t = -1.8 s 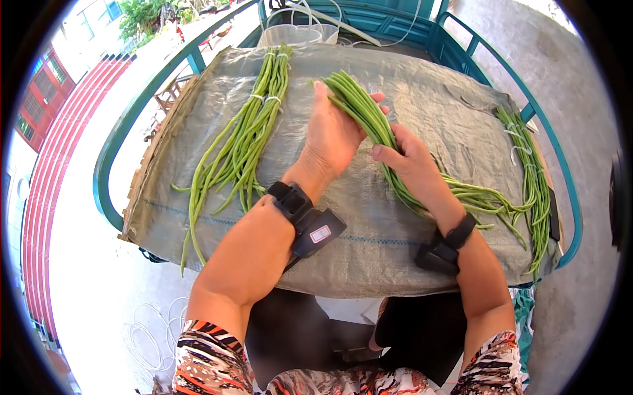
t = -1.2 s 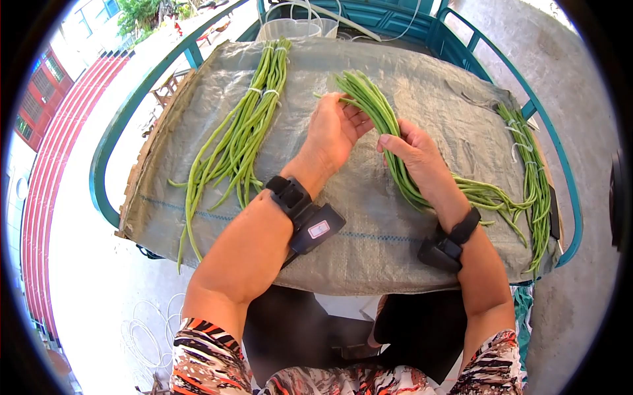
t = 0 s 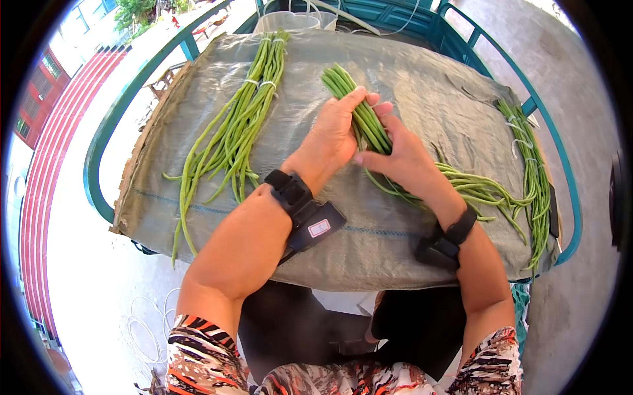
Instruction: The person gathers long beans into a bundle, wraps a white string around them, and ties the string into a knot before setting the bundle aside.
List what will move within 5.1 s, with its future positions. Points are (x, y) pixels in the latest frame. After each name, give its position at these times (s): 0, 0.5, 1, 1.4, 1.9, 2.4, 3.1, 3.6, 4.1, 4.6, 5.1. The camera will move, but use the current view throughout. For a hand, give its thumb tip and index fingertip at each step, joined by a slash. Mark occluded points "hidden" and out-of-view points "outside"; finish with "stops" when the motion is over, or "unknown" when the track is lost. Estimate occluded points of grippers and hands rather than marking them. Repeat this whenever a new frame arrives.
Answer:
bundle of long green beans: (396, 173) (409, 152) (413, 160) (411, 163) (408, 165) (401, 161) (399, 163) (401, 163) (401, 162) (398, 164) (395, 164)
white string: (514, 147) (514, 147) (514, 147) (514, 147) (514, 147) (514, 130) (353, 55) (357, 76) (369, 84) (364, 87) (361, 92)
left hand: (362, 88)/(367, 94) (342, 90)/(345, 97) (337, 98)/(342, 104) (339, 98)/(343, 104) (340, 98)/(344, 105) (343, 97)/(347, 104) (357, 87)/(349, 76) (363, 95)/(358, 92) (357, 97)/(343, 98) (353, 98)/(320, 107) (333, 110)/(310, 115)
right hand: (362, 153)/(373, 118) (421, 169)/(421, 148) (510, 191)/(512, 182) (546, 194)/(547, 193) (552, 121)/(552, 130) (513, 152)/(515, 153) (391, 54)/(385, 59) (397, 73)/(388, 75) (394, 80)/(384, 83) (381, 86)/(371, 86) (372, 90)/(367, 91)

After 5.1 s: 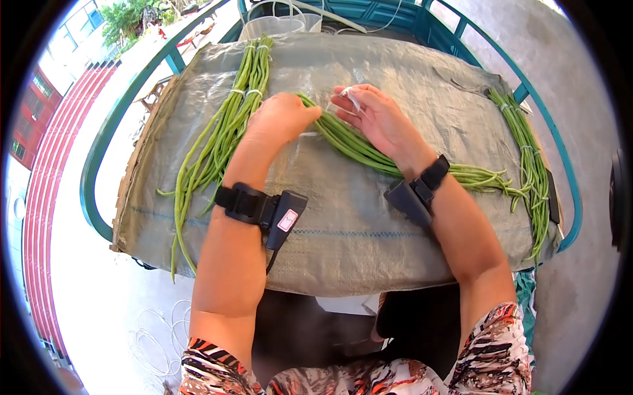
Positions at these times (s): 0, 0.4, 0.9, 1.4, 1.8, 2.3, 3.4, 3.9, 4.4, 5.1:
white string: (345, 94) (344, 104) (336, 110) (336, 91) (336, 93) (337, 102) (321, 98) (316, 91) (321, 102) (339, 93)
left hand: (318, 115)/(296, 121) (336, 81)/(334, 102) (301, 147)/(306, 144) (314, 96)/(309, 94) (337, 103)/(331, 101) (326, 101)/(323, 106) (324, 97)/(321, 103) (331, 98)/(327, 100) (337, 105)/(333, 104) (330, 98)/(327, 101)
right hand: (357, 91)/(351, 92) (358, 90)/(354, 91) (357, 91)/(353, 92) (358, 90)/(352, 91) (348, 94)/(335, 93) (361, 98)/(354, 93) (342, 112)/(335, 106) (339, 115)/(330, 80) (333, 116)/(331, 109) (344, 94)/(337, 96)

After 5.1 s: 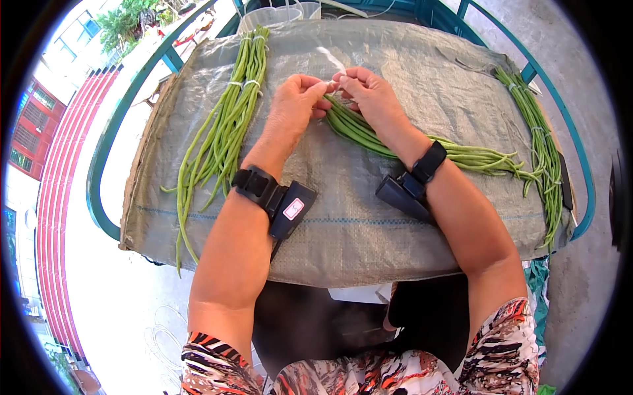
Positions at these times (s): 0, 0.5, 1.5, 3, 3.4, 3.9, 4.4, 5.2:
white string: (334, 77) (334, 82) (338, 79) (329, 89) (328, 83) (328, 87) (324, 88) (317, 97)
left hand: (326, 82)/(323, 86) (338, 98)/(336, 98) (332, 93)/(324, 88) (325, 91)/(318, 89) (324, 88)/(319, 82) (323, 89)/(315, 88) (318, 86)/(313, 89) (302, 91)/(297, 93)
right hand: (340, 77)/(334, 80) (334, 81)/(331, 78) (354, 75)/(352, 67) (332, 100)/(329, 89) (330, 98)/(327, 93) (331, 97)/(332, 94) (327, 99)/(336, 98) (341, 103)/(347, 100)

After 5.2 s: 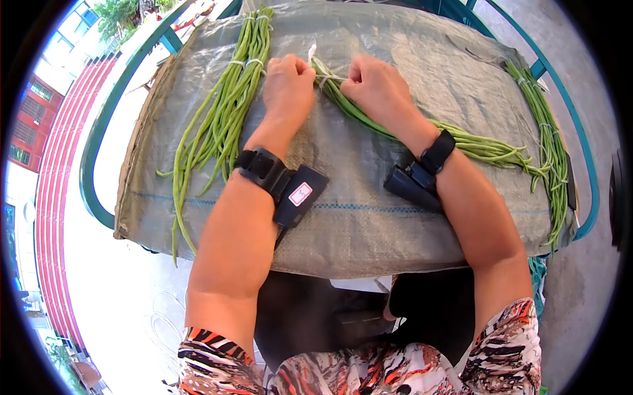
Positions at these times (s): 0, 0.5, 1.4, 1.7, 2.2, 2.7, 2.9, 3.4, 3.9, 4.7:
bundle of long green beans: (398, 134) (399, 135) (408, 137) (407, 115) (417, 107) (427, 122) (427, 122) (425, 123) (428, 129) (429, 130)
white string: (324, 76) (325, 75) (340, 78) (340, 46) (336, 41) stops
left hand: (308, 69)/(303, 72) (304, 69)/(300, 71) (303, 68)/(293, 61) (316, 64)/(308, 50) (333, 73)/(332, 67) (348, 77)/(351, 73) (351, 83)/(354, 79) (360, 101)/(371, 96) (344, 92)/(351, 84) (368, 98)/(364, 88)
right hand: (349, 83)/(356, 81) (356, 71)/(349, 67) (350, 110)/(366, 94) (349, 71)/(365, 62) (399, 115)/(418, 91) (397, 113)/(411, 104) (404, 110)/(414, 102) (390, 108)/(406, 96) (397, 90)/(402, 94) (408, 83)/(408, 95)

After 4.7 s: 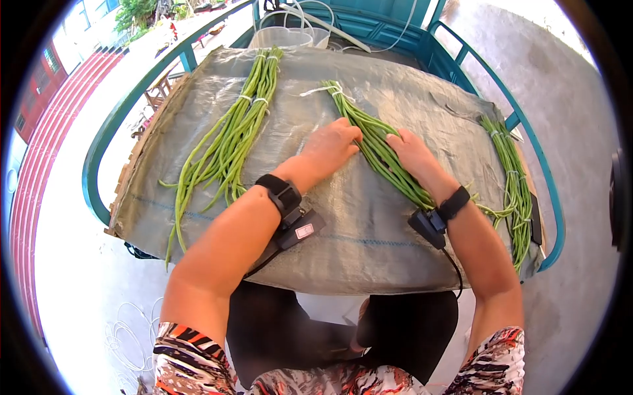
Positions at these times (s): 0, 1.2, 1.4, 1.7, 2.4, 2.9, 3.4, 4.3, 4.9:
bundle of long green beans: (403, 178) (403, 179) (404, 178) (395, 178) (395, 179) (377, 186) (367, 183) (375, 186) (380, 189)
white string: (333, 91) (333, 91) (333, 91) (333, 91) (333, 91) (335, 94) (336, 91) (357, 94) (354, 94)
left hand: (355, 148)/(352, 139) (374, 147)/(379, 144) (373, 150)/(374, 149) (363, 146)/(368, 144) (351, 139)/(359, 137) (345, 121)/(366, 130) (357, 124)/(368, 132) (382, 150)/(388, 155) (377, 144)/(388, 156)
right hand: (389, 137)/(388, 147) (391, 136)/(385, 145) (392, 136)/(388, 141) (381, 141)/(385, 131) (378, 162)/(385, 139) (354, 153)/(361, 137) (351, 104)/(352, 122) (362, 102)/(365, 113) (504, 192)/(504, 189)

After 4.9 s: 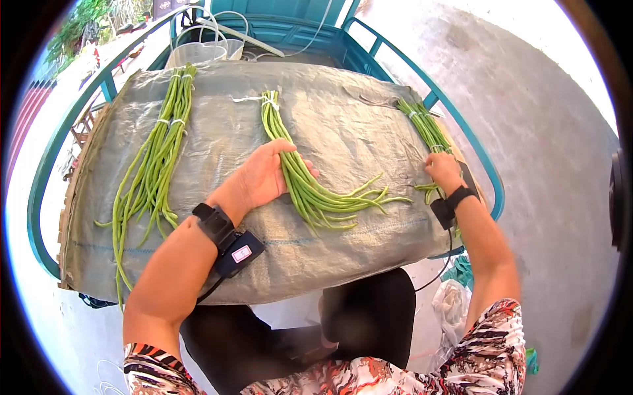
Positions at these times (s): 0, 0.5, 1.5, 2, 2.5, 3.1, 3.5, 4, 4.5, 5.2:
thin white string: (423, 158) (360, 151) (298, 152) (286, 147) (292, 162) (288, 136) (291, 127) (283, 131) stops
left hand: (293, 145)/(305, 154) (281, 131)/(304, 144) (273, 138)/(261, 152) (255, 139)/(247, 143) (281, 169)/(260, 179) (293, 128)/(285, 145) (277, 153)/(276, 150) (260, 155)/(256, 154) (273, 157)/(268, 153) (286, 147)/(279, 146)
right hand: (431, 166)/(431, 162) (360, 143)/(357, 143) (313, 142)/(310, 144) (303, 138)/(296, 136) (308, 161)/(305, 154) (287, 144)/(283, 149) (311, 128)/(307, 130) (299, 131)/(296, 133) (301, 129)/(296, 131) (312, 127)/(307, 127)

